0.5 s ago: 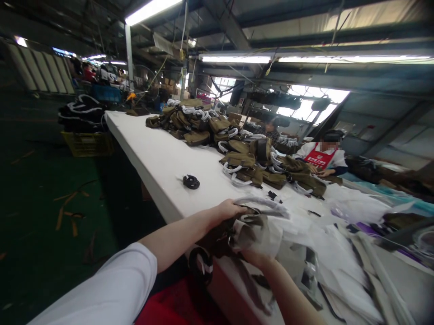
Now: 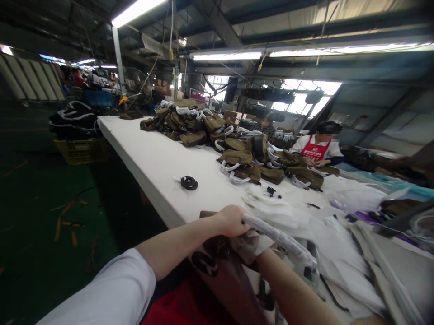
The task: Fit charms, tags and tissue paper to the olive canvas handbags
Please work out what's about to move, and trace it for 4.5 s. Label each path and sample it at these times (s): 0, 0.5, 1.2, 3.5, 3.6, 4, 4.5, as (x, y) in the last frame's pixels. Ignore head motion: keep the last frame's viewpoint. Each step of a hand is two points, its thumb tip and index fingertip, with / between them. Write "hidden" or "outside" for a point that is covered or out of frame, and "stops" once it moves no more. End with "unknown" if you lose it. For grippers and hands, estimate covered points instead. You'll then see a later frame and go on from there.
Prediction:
olive canvas handbag with wrapped handles: (227, 251) (232, 240) (229, 237) (223, 233) (222, 234) (232, 226) (232, 228)
crumpled tissue paper: hidden (239, 235) (237, 214) hidden hidden hidden hidden
left hand: (251, 228)/(248, 229) (233, 219)/(235, 213) (225, 212)/(222, 192) (225, 241)/(236, 216) (217, 227)/(229, 214) (211, 210)/(218, 198) (210, 212)/(213, 208)

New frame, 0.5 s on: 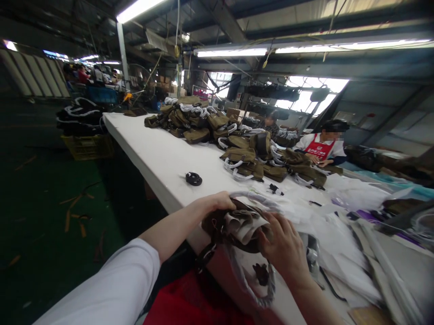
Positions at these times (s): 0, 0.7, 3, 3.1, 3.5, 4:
olive canvas handbag with wrapped handles: (237, 231) (235, 228) (229, 224) (228, 225) (237, 219) (237, 220)
crumpled tissue paper: (244, 226) (243, 207) hidden hidden hidden hidden
left hand: (238, 211)/(240, 207) (231, 205)/(228, 187) (231, 231)/(241, 209) (223, 219)/(235, 207) (217, 203)/(224, 193) (216, 206)/(219, 201)
right hand: (264, 230)/(262, 218) (252, 206)/(248, 208) (233, 215)/(226, 215) (236, 221)/(229, 215) (248, 233)/(244, 233) unknown

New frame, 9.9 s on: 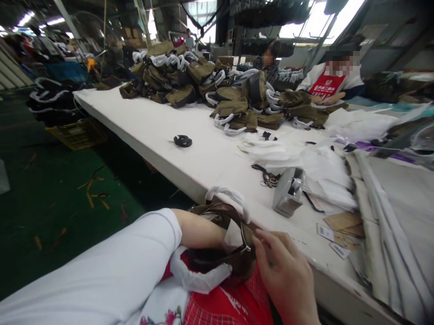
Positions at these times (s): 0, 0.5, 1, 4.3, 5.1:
olive canvas handbag with wrapped handles: (220, 242) (208, 240) (203, 236) (221, 228) (199, 226)
coiled dark shoulder strap: hidden hidden hidden (174, 191) (163, 197)
right hand: (251, 241)/(249, 234) (227, 231)/(224, 238) (212, 225)/(210, 229) (216, 233)/(213, 230) (168, 204)/(174, 202)

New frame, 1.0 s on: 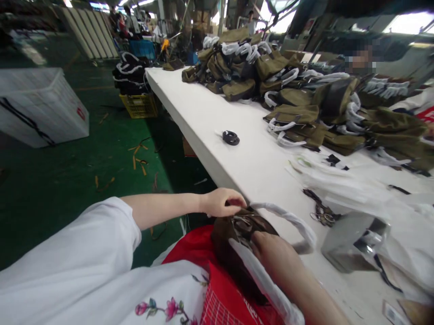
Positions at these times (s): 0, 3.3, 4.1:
olive canvas handbag with wrapped handles: (245, 251) (277, 258) (256, 246)
coiled dark shoulder strap: hidden (234, 195) (222, 197)
left hand: (235, 213)/(243, 211) (238, 186)/(236, 183) (232, 184)/(223, 188)
right hand: (256, 243)/(251, 245) (273, 261)/(265, 254) (224, 206)/(227, 204)

